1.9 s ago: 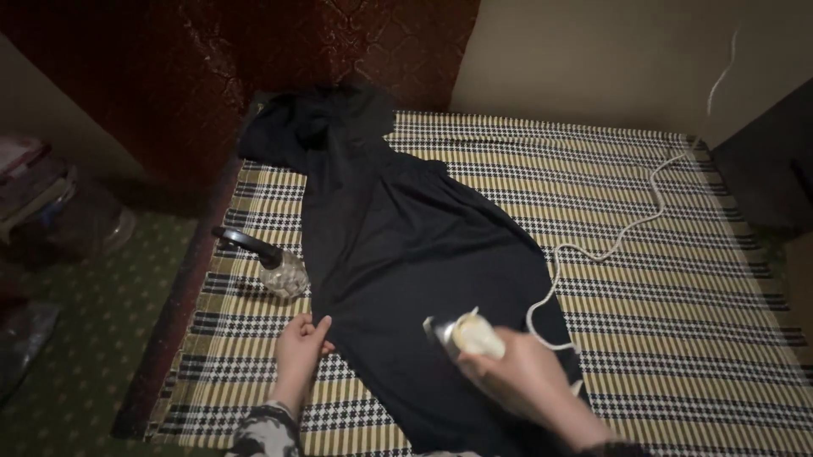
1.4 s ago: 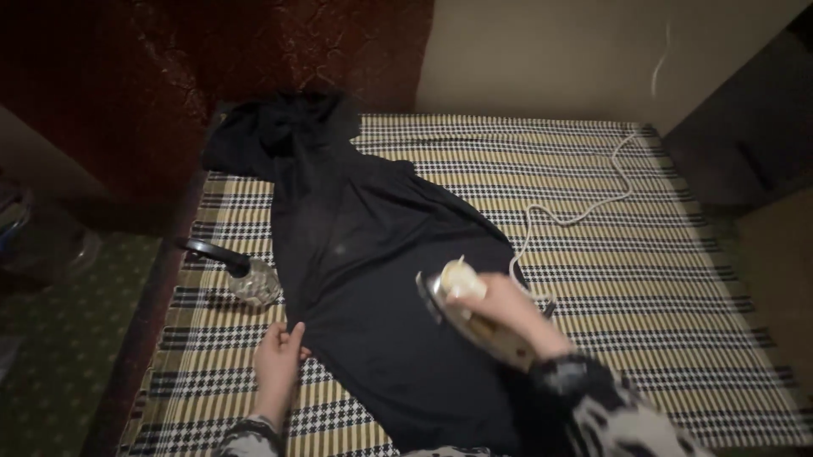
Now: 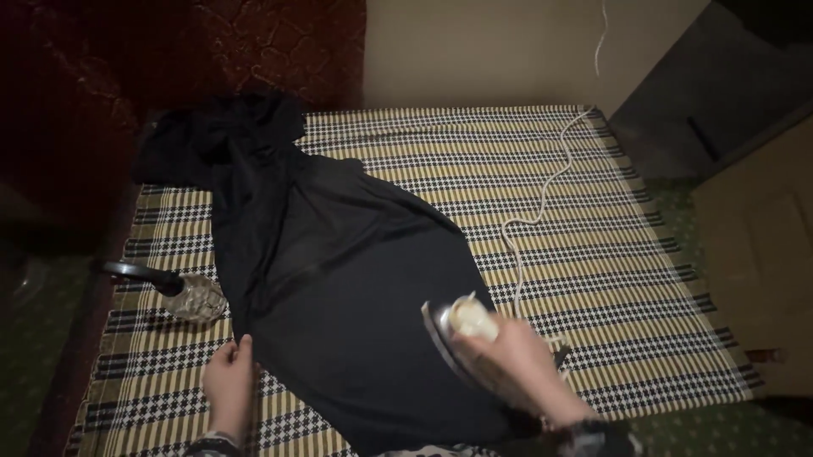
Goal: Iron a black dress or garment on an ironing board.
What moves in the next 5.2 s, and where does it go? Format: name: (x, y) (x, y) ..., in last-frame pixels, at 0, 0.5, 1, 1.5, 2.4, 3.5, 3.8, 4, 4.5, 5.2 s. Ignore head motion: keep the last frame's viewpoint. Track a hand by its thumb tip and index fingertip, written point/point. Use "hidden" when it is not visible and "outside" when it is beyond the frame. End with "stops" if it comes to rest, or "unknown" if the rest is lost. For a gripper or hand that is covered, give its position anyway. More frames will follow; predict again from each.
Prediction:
cream electric iron: (483, 353) (499, 320) (518, 359) (608, 271) stops
black garment: (337, 273) (333, 271) (322, 277) (336, 273) (341, 297) (329, 297) (326, 298) (326, 287) stops
clear spray bottle with black nozzle: (188, 294) (188, 294) (188, 294) (188, 294) (188, 294) (188, 294) (188, 294) (188, 294) (169, 310) (403, 378)
left hand: (249, 340)/(255, 360) (283, 359)/(280, 376) (281, 377)/(275, 382) (291, 386)/(287, 393) outside (241, 403)/(231, 406) (228, 352)/(194, 372) (224, 325)/(140, 328) (207, 315)/(154, 307) (305, 347)/(297, 328)
right hand: (458, 340)/(484, 328) (479, 303)/(489, 293) (501, 345)/(521, 337) (555, 312)/(563, 285) outside (473, 298)/(481, 303) (421, 241)/(414, 232) (405, 226)/(393, 204) (403, 248)/(405, 227) (399, 341)/(401, 303)

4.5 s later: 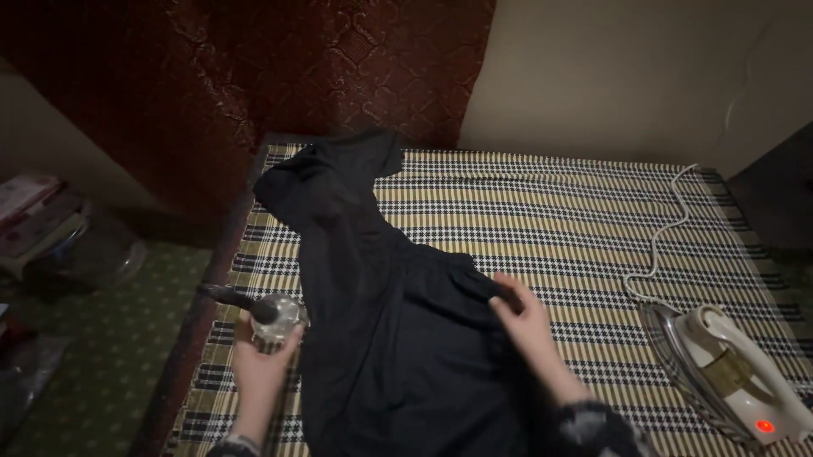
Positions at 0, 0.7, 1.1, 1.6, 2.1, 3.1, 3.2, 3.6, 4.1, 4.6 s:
clear spray bottle with black nozzle: (272, 317) (486, 446) outside outside outside (266, 329) (262, 324) (260, 316) stops
left hand: (302, 329)/(258, 311) (388, 384)/(380, 361) (325, 343)/(322, 338) (352, 362)/(350, 359) outside/(482, 429) (290, 341)/(250, 316) (290, 339)/(254, 321) (280, 361)/(240, 339) (412, 369)/(399, 349) (526, 380)/(516, 359)
right hand: (493, 301)/(497, 279) (489, 405)/(492, 362) (538, 438)/(541, 432) outside (525, 411)/(509, 413) (477, 297)/(473, 287) (476, 302)/(473, 293) (510, 319)/(512, 316) (704, 456)/(698, 450) outside

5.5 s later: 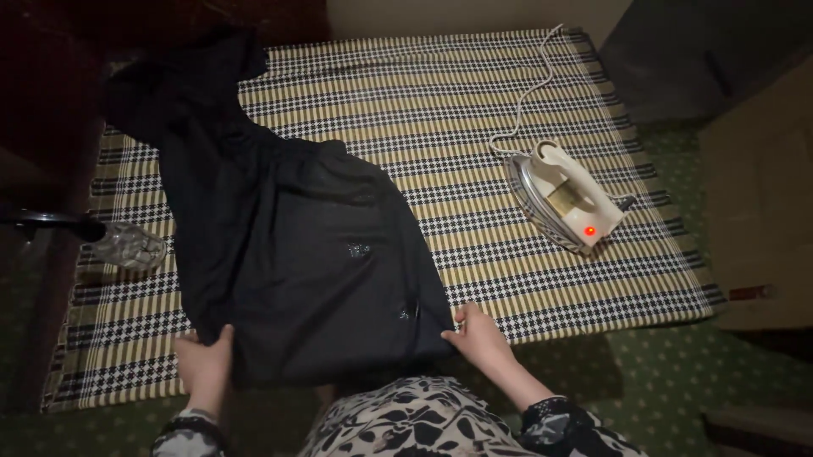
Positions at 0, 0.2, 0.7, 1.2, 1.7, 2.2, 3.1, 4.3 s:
cream electric iron: (565, 199) (565, 199) (565, 199) (562, 193) (544, 255) (542, 244) (535, 247) (508, 302)
left hand: (229, 329)/(193, 339) (221, 329)/(211, 325) (218, 327)/(213, 334) (216, 332)/(215, 340) (247, 324)/(224, 326) (234, 329)/(233, 336) (212, 348)/(212, 351) (218, 301)/(211, 308)
right hand: (445, 336)/(461, 323) (456, 332)/(465, 332) (470, 318)/(477, 312) (552, 166)/(581, 155) (535, 222)/(537, 238) (521, 239)/(542, 229) (457, 329)/(461, 324) (482, 287)/(497, 275)

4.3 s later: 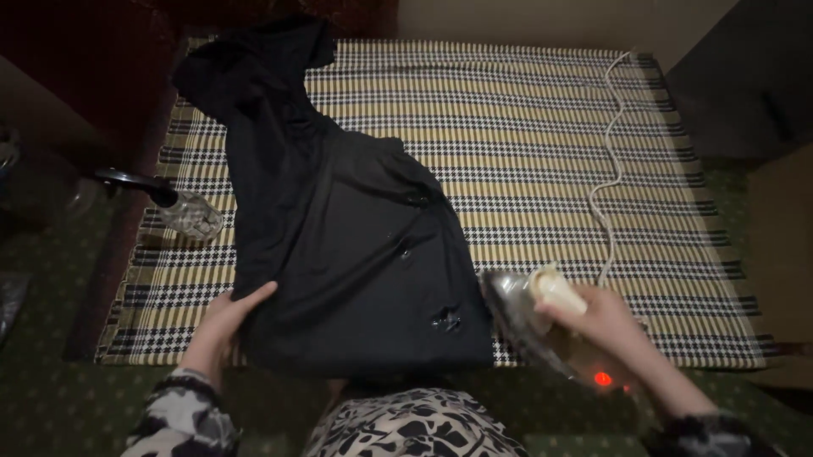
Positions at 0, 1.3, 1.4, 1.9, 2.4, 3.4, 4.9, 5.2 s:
cream electric iron: (561, 328) (429, 261) (425, 285) (360, 282) (382, 317) (479, 330) (472, 243) (467, 318)
black garment: (337, 222) (327, 218) (325, 217) (327, 220) (340, 207) (350, 206) (353, 207) (359, 195)
left hand: (271, 287)/(259, 292) (226, 263)/(244, 260) (233, 253)/(254, 255) (232, 262)/(230, 257) (257, 215)/(253, 219) (394, 156)/(395, 150) (405, 171)/(393, 145) (407, 148)/(407, 138)
right hand: (540, 310)/(553, 299) (391, 239)/(418, 241) (388, 272)/(415, 263) (312, 296)/(349, 277) (340, 351)/(375, 328) (466, 297)/(483, 312) (458, 200)/(475, 221) (450, 290)/(466, 303)

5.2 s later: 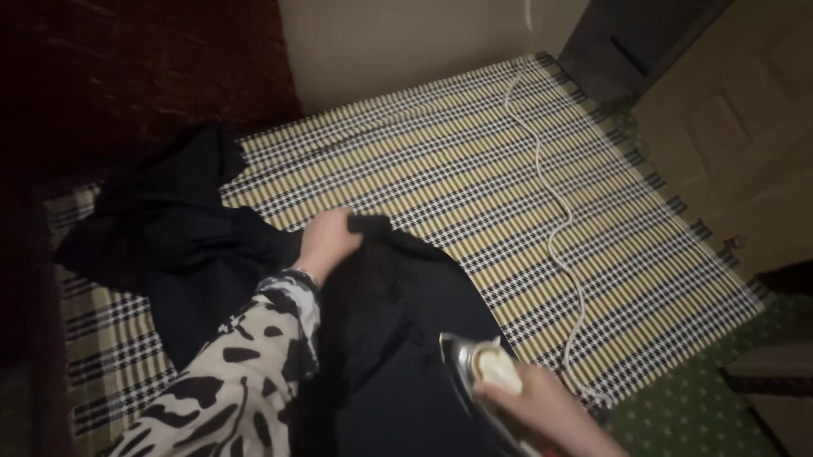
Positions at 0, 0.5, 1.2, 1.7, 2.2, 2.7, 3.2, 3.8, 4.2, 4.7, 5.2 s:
cream electric iron: (503, 400) (421, 324) (449, 382) (496, 358) (437, 269) (453, 332) (448, 402) (406, 379) (370, 417) (344, 448) (357, 442)
black garment: (324, 305) (316, 311) (331, 300) (339, 283) (315, 333) (310, 352) (298, 351) (300, 335) (294, 339) stops
left hand: (358, 236)/(352, 224) (353, 232)/(339, 213) (365, 218)/(341, 184) (411, 201)/(400, 190) (255, 322)/(233, 298) (220, 393)/(164, 389) (179, 399)/(169, 401) (226, 379)/(220, 363) (225, 376)/(214, 360) (210, 344)/(181, 328) (183, 323)/(207, 314)
right hand: (478, 385)/(494, 383) (381, 297)/(408, 298) (414, 384)/(429, 354) (466, 321)/(498, 333) (400, 235)/(435, 239) (418, 303)/(444, 299) (405, 381)/(438, 373) (365, 359)/(392, 342) (320, 425)/(351, 387) outside/(316, 429) outside/(333, 415)

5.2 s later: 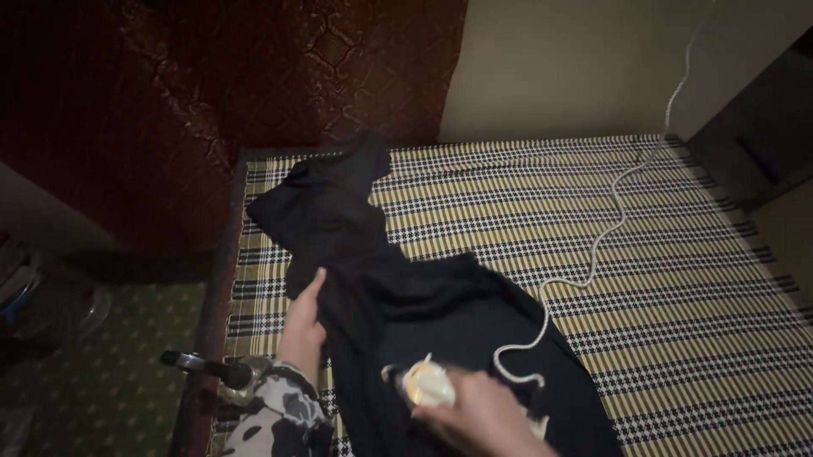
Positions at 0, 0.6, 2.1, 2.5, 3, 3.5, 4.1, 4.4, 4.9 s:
cream electric iron: (455, 409) (446, 362) (482, 327) (468, 339) (466, 432) (419, 353) (449, 442) (503, 424) (663, 420)
black garment: (400, 311) (383, 309) (390, 308) (387, 312) (388, 320) (383, 321) (401, 314) stops
left hand: (328, 270)/(340, 271) (333, 247)/(305, 224) (348, 339)/(305, 312) (347, 366)/(334, 359) (326, 357)/(313, 370) (312, 364)/(309, 376) (288, 388)/(290, 387) (323, 395)/(295, 395) (457, 327)/(428, 311)
right hand: (417, 413)/(434, 381) (405, 339)/(417, 332) (454, 294)/(469, 296) (428, 318)/(448, 311) (426, 433)/(431, 401) (370, 348)/(396, 330) (398, 446)/(423, 417) (464, 394)/(483, 391) (629, 379)/(640, 381)

